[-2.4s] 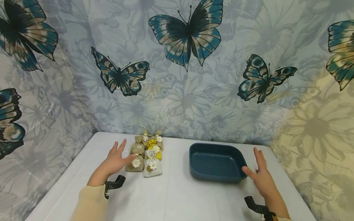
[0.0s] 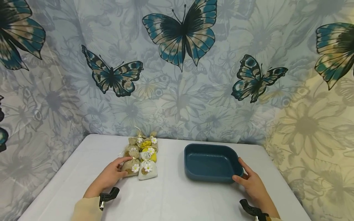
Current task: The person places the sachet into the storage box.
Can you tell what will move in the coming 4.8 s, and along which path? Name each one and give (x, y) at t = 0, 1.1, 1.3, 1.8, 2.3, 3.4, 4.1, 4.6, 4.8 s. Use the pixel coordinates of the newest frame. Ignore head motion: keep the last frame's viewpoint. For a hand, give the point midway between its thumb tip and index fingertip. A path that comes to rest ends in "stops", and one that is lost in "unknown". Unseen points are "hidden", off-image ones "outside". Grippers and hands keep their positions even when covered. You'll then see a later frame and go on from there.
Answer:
beige sachet with white flower: (132, 167) (125, 160) (129, 156) (151, 152) (166, 151) (199, 149) (202, 152) (198, 153) (195, 154)
left hand: (135, 166) (127, 159) (130, 154) (152, 148) (169, 147) (204, 146) (208, 150) (204, 151) (199, 150)

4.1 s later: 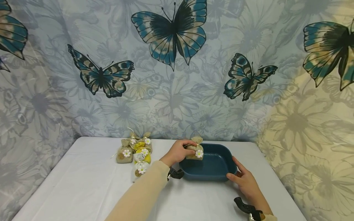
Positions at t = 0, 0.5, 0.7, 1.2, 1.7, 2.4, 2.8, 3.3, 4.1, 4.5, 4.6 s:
beige sachet with white flower: (195, 152) (191, 152) (189, 154) stops
white sachet with white flower: (141, 169) (141, 169) (141, 169) (141, 169) (141, 169) (141, 169) (141, 169) (142, 172) (143, 176) stops
left hand: (202, 150) (197, 150) (193, 150) (180, 139) (164, 136) (138, 154) (137, 165) (142, 171) (146, 173) (148, 175) (149, 175)

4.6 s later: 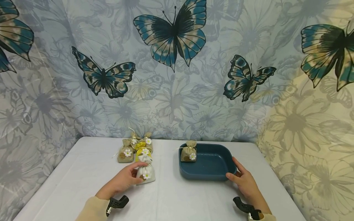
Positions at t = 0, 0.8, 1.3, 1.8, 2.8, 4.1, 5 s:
white sachet with white flower: (146, 174) (148, 173) (149, 173) (152, 171) (172, 154) (192, 158) (191, 163)
left hand: (150, 174) (154, 173) (154, 171) (157, 169) (177, 153) (197, 158) (195, 161)

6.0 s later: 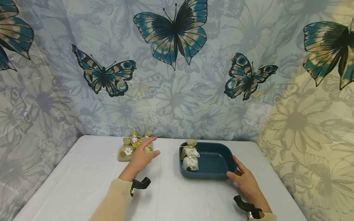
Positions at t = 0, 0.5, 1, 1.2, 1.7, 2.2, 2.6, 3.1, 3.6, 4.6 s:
yellow sachet with white flower: (142, 147) (142, 147) (144, 154) (143, 155) (144, 155) (144, 157) (145, 158) (147, 160) (149, 162) (152, 166)
left hand: (163, 145) (149, 149) (146, 150) (146, 152) (148, 155) (149, 156) (150, 157) (153, 162) (156, 164) (158, 167)

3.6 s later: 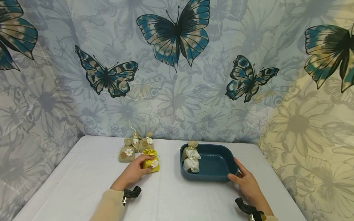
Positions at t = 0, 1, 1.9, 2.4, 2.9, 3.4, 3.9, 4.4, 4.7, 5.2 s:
yellow sachet with white flower: (151, 163) (154, 166) (153, 161) (160, 160) (177, 152) (200, 141) (212, 144) (207, 148) (208, 151) (206, 152)
left hand: (157, 165) (159, 168) (156, 161) (163, 160) (180, 152) (202, 141) (215, 144) (212, 148) (213, 151) (211, 152)

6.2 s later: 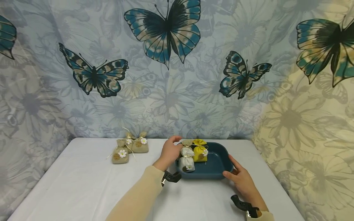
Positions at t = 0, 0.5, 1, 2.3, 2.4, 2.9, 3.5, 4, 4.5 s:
beige sachet with white flower: (120, 155) (120, 155) hidden (120, 157) (121, 158) (124, 159) (129, 161) (130, 162) (134, 166)
left hand: (187, 141) (173, 148) (138, 146) (123, 153) (123, 154) (126, 157) (132, 162) (133, 163) (137, 167)

